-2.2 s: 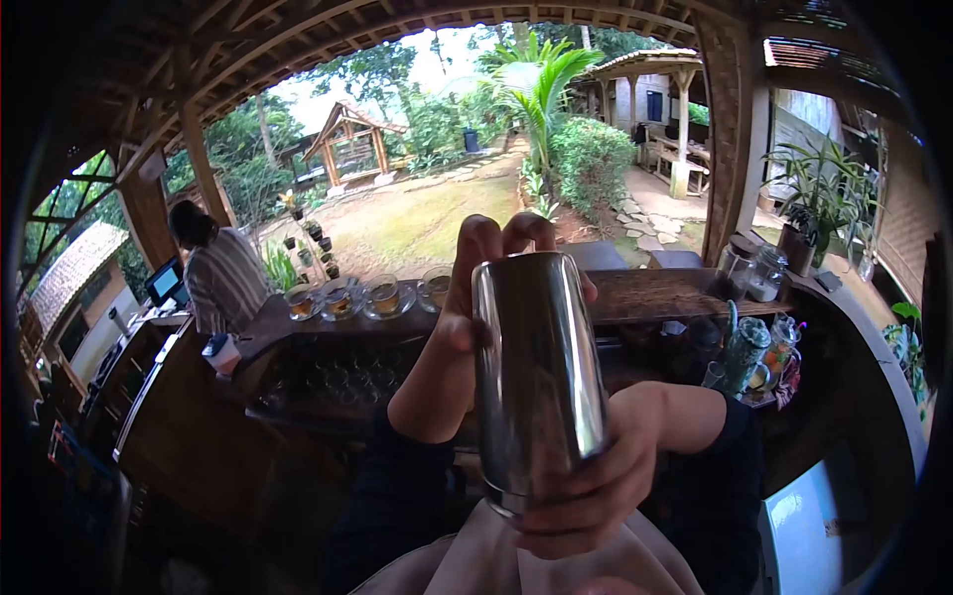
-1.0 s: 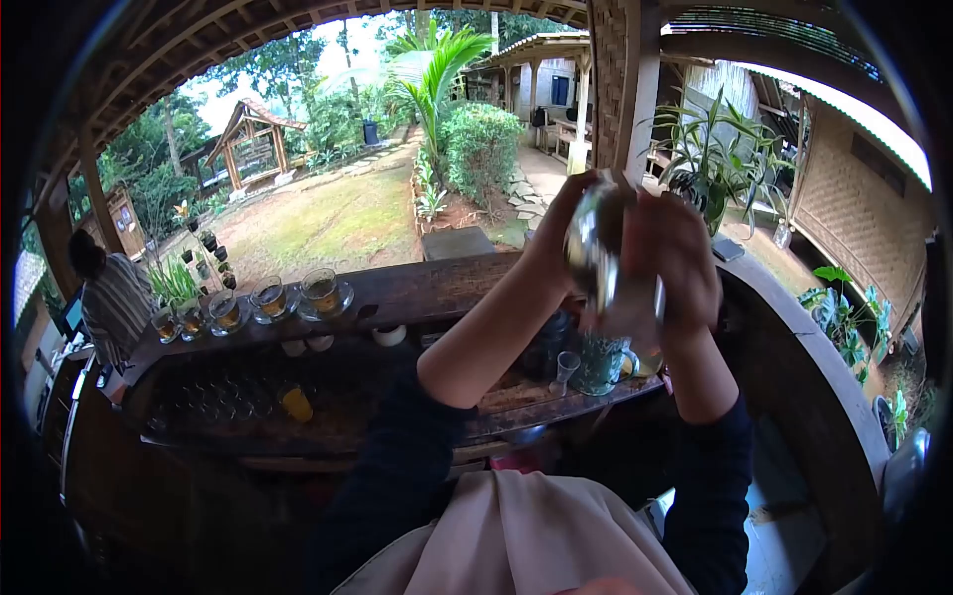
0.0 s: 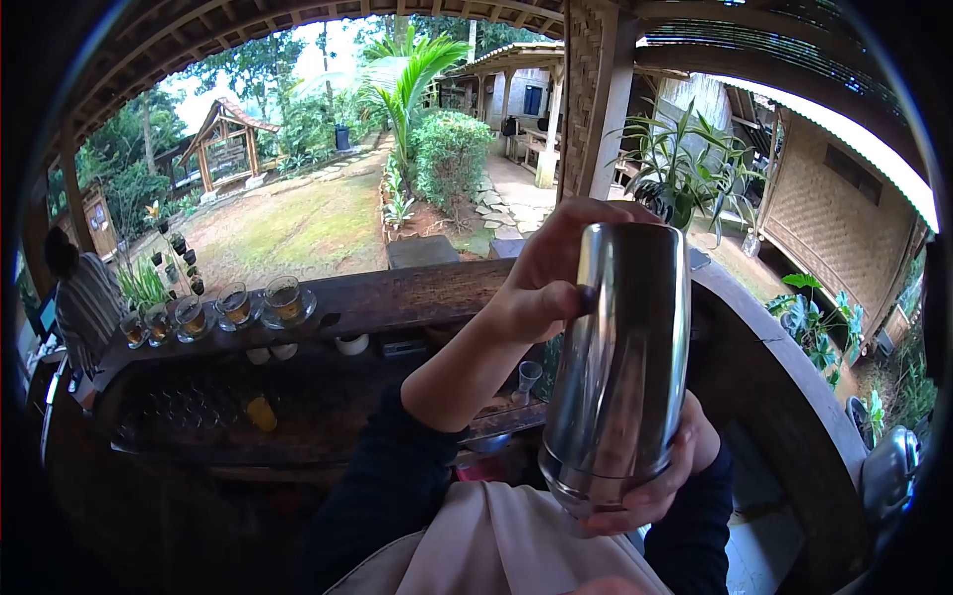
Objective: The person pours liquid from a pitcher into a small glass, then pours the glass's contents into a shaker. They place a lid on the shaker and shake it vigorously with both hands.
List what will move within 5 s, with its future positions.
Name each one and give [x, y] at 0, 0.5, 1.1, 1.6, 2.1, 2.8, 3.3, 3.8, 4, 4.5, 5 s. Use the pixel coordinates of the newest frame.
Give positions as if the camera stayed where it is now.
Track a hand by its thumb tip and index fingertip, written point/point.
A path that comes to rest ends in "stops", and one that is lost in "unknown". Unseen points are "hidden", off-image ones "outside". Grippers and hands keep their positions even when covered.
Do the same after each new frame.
stainless steel cocktail shaker: [621, 361] [612, 322] [621, 360] [579, 323] [437, 320] [176, 326] [151, 308] [168, 272] [103, 407] [122, 429] [154, 398]
left hand: [574, 272]/[633, 214] [577, 212]/[628, 224] [583, 239]/[622, 216] [552, 211]/[592, 214] [436, 183]/[487, 184] [168, 249]/[180, 246] [149, 267]/[171, 251] [173, 277]/[187, 272] [75, 337]/[95, 301] [89, 400]/[93, 358] [138, 350]/[167, 332]
right hand: [602, 411]/[656, 330] [592, 407]/[592, 416] [580, 502]/[631, 530] [540, 409]/[562, 397] [383, 408]/[370, 412] [184, 380]/[161, 372] [139, 341]/[120, 320] [122, 315]/[131, 272] [138, 491]/[125, 503] [147, 475]/[136, 478] [154, 447]/[138, 439]

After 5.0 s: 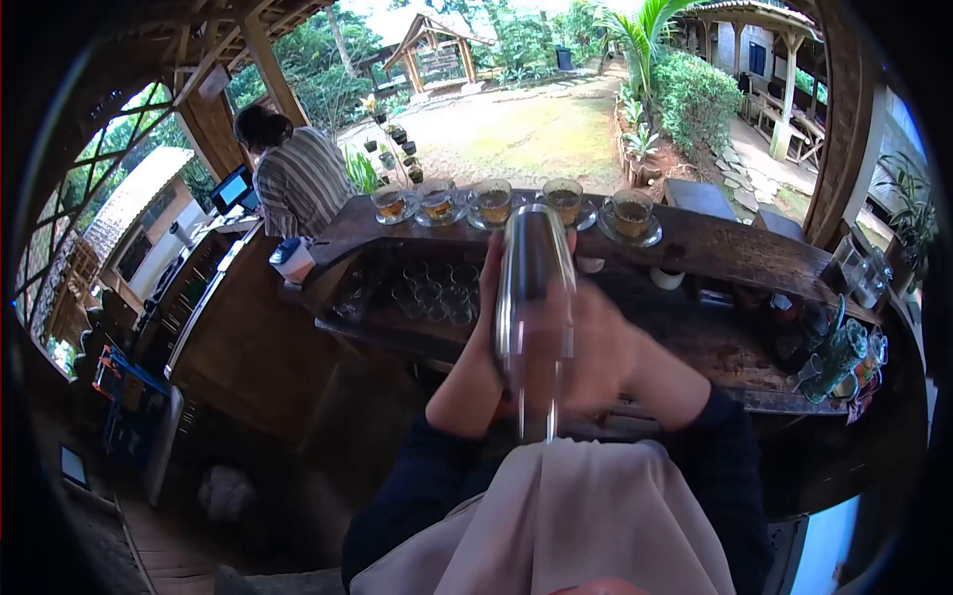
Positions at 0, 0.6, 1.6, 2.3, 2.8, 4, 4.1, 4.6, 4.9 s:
stainless steel cocktail shaker: [535, 305] [640, 192] [898, 284] hidden hidden [826, 270] [773, 201] [660, 237] [639, 276]
left hand: [488, 232]/[549, 220] [593, 176]/[629, 175] [853, 133]/[869, 131] unknown
right hand: [534, 376]/[514, 364] [631, 221]/[648, 163] [886, 331]/[910, 357] unknown

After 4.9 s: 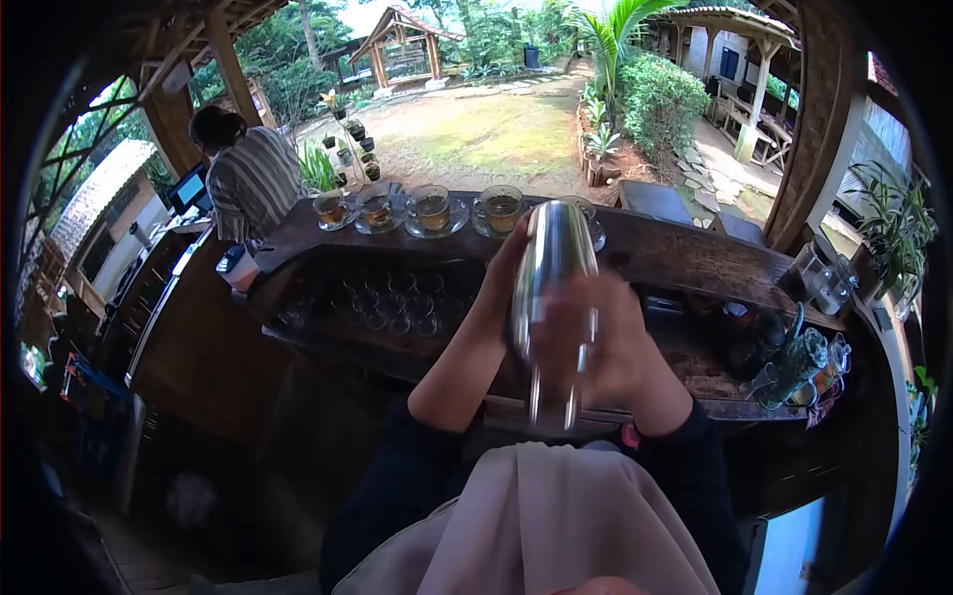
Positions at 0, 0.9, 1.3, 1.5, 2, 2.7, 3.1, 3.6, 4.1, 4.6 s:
stainless steel cocktail shaker: [555, 300] [506, 338] [468, 441] [492, 316] [474, 326] [366, 395] [350, 404] [425, 408] [650, 478] [764, 471]
left hand: [508, 224]/[564, 220] [553, 424]/[470, 431] [557, 472]/[474, 537] [528, 357]/[484, 315] [511, 390]/[455, 353] [413, 493]/[301, 503] [425, 517]/[305, 529] [472, 514]/[348, 543] [659, 557]/outside [753, 537]/[743, 579]
right hand: [548, 369]/[542, 350] [550, 237]/[498, 257] [525, 340]/[442, 283] [529, 271]/[478, 274] [524, 260]/[478, 254] [425, 364]/[398, 277] [422, 395]/[360, 282] [496, 381]/[436, 271] [710, 459]/[662, 335] [793, 430]/[756, 379]

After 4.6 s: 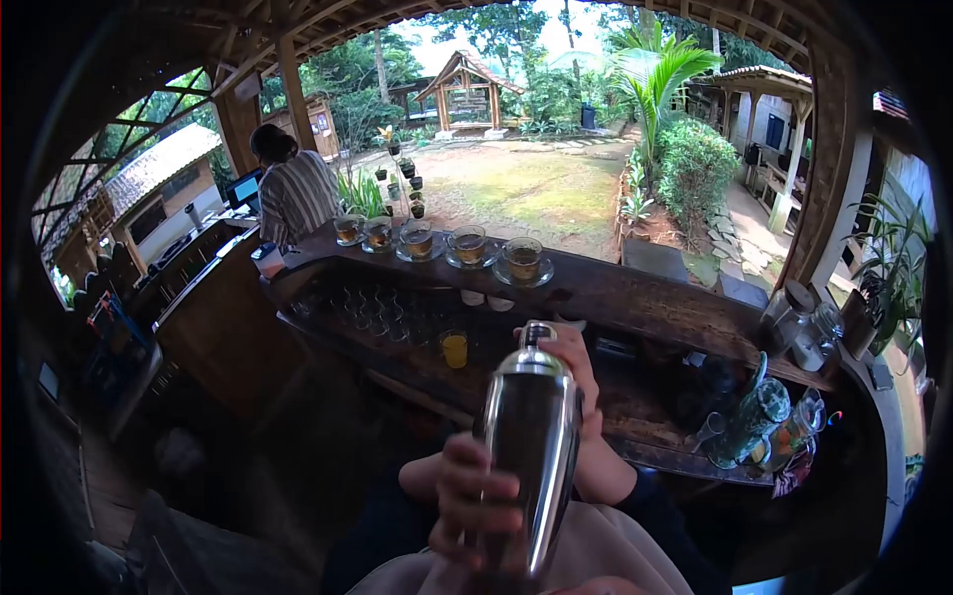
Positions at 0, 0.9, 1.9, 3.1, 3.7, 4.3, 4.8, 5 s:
stainless steel cocktail shaker: [529, 443] [625, 484] [543, 418] [563, 347] [669, 367] [788, 384] [830, 409] [742, 547]
left hand: [526, 529]/[476, 555] [625, 565]/outside [569, 516]/[492, 513] [597, 394]/[540, 337] [682, 406]/[674, 325] [782, 442]/[801, 352] [816, 482]/[857, 411] outside
right hand: [593, 421]/[543, 355] [699, 446]/[640, 360] [596, 419]/[563, 315] [610, 313]/[579, 295] [695, 370]/[672, 363] [782, 409]/[772, 364] [819, 395]/[803, 346] [843, 455]/[815, 361]

